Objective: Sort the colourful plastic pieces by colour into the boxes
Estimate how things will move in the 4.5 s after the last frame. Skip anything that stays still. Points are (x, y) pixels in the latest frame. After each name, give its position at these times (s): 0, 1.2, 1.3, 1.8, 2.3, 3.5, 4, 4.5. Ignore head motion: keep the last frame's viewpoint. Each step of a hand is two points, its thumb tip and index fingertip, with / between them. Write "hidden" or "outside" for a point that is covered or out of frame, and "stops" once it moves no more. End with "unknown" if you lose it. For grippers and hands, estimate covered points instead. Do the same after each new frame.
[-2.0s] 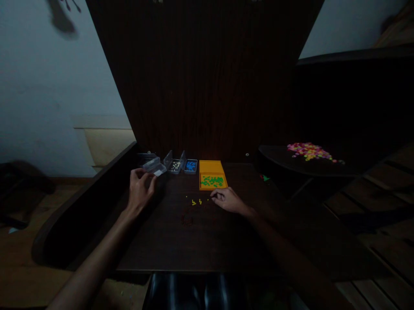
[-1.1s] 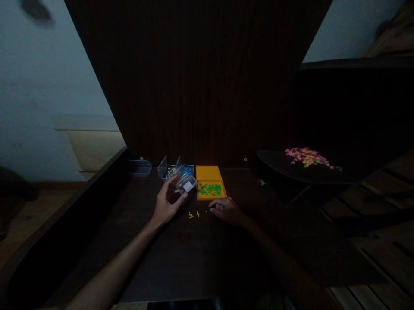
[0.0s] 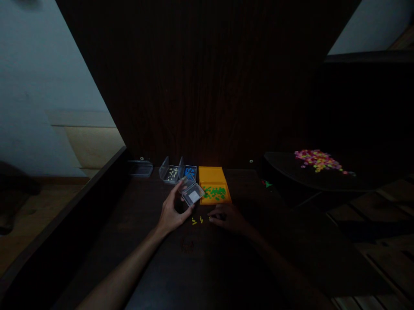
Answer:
left hand: (192, 206)/(181, 182) (196, 209)/(188, 184) (197, 211)/(189, 184) (198, 213)/(189, 185) (196, 210)/(187, 183) (191, 204)/(182, 181) stops
right hand: (210, 220)/(208, 217) (214, 208)/(213, 210) (215, 204)/(213, 205) (198, 198)/(199, 199) (206, 196)/(201, 196) (206, 223)/(202, 223) (207, 224)/(201, 219) (207, 223)/(205, 220)

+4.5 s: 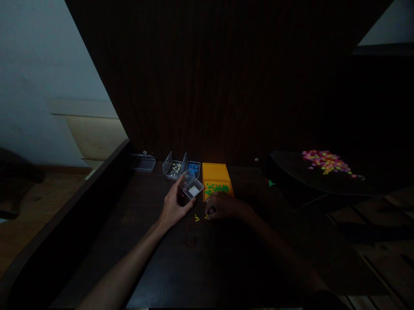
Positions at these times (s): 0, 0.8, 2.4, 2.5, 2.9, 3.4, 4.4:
small clear plastic box with white label: (192, 187) (193, 188) (204, 201) (204, 201) (195, 193) (188, 186) (190, 187)
left hand: (193, 199)/(183, 176) (193, 199)/(185, 177) (204, 215)/(199, 187) (203, 214)/(198, 187) (197, 204)/(190, 180) (189, 196)/(180, 174) (190, 197)/(182, 175)

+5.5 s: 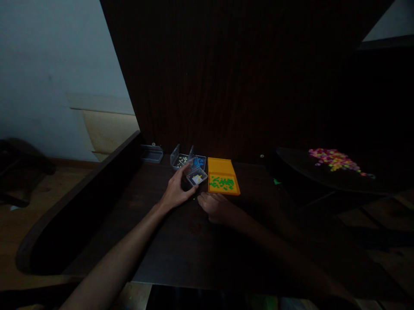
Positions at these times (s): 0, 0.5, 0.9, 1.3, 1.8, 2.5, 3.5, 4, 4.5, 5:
small clear plastic box with white label: (197, 177) (204, 184) (207, 187) (207, 187) (202, 181) (196, 175) (200, 180) (202, 184) (204, 182) (176, 173)
left hand: (197, 186)/(189, 164) (204, 196)/(200, 172) (207, 199)/(203, 174) (207, 199)/(203, 174) (203, 192)/(198, 169) (195, 185)/(188, 164) (201, 191)/(195, 168) (204, 195)/(200, 172) (202, 193)/(198, 170) (177, 184)/(168, 168)
right hand: (210, 213)/(200, 205) (216, 183)/(213, 184) (214, 184)/(212, 186) (215, 185)/(207, 185) (214, 185)/(205, 184) (198, 203)/(194, 203) (206, 184)/(205, 185) (206, 188)/(199, 185) (219, 179)/(212, 182) (237, 194)/(230, 198)

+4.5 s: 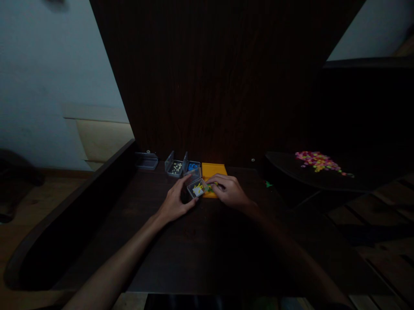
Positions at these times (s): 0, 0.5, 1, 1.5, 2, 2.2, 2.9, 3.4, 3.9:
small clear plastic box with white label: (197, 187) (171, 180) (156, 177) (162, 168) stops
larger clear plastic box: (146, 161) (146, 161) (146, 161) (146, 161) (146, 161) (146, 161) (146, 162) (143, 172) (157, 197)
left hand: (196, 198)/(191, 176) (172, 191)/(163, 175) (158, 184)/(152, 180) (166, 174)/(160, 174) (166, 172)/(161, 172) (166, 173)/(161, 171) (156, 172)/(148, 168) (148, 181)/(148, 181) (162, 204)/(164, 204)
right hand: (212, 184)/(205, 186) (230, 198)/(223, 202) (228, 200)/(222, 204) (227, 200)/(222, 205) (227, 200)/(222, 205) (227, 201)/(222, 205) (226, 201)/(221, 206) (225, 201)/(221, 206) (221, 210)/(214, 207)

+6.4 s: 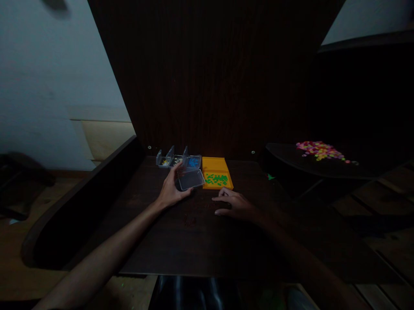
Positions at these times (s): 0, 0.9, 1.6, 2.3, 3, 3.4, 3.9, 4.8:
larger clear plastic box: (190, 177) (193, 180) (194, 180) (197, 182) (198, 183) (198, 183) (202, 185) (201, 186)
left hand: (194, 188)/(183, 162) (197, 192)/(183, 164) (197, 193)/(185, 165) (200, 196)/(187, 167) (200, 196)/(189, 168) (200, 197)/(189, 169) (204, 201)/(194, 171) (205, 201)/(194, 171)
right hand: (216, 214)/(212, 200) (222, 211)/(208, 209) (218, 214)/(210, 212) (217, 210)/(213, 211) (219, 208)/(211, 211) (219, 205)/(212, 209) (217, 193)/(212, 195) (208, 191)/(196, 186)

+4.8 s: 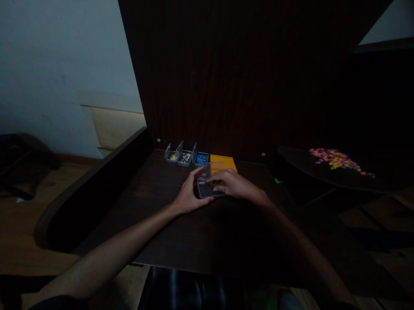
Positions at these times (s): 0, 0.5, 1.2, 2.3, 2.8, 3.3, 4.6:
larger clear plastic box: (210, 183) (198, 175) (198, 172) (198, 173) (198, 173) (198, 174) (200, 177)
red plastic pieces: (212, 186) (199, 177) (199, 175) (199, 176) (198, 176) (199, 177) (201, 179)
left hand: (213, 199)/(204, 168) (204, 188)/(193, 161) (203, 186)/(190, 161) (202, 186)/(191, 161) (202, 186)/(191, 162) (202, 187)/(192, 162) (204, 190)/(195, 164)
right hand: (215, 189)/(204, 183) (230, 200)/(226, 195) (211, 228)/(206, 193) (222, 221)/(211, 208) (227, 219)/(215, 221) (227, 217)/(215, 218) (230, 211)/(218, 214)

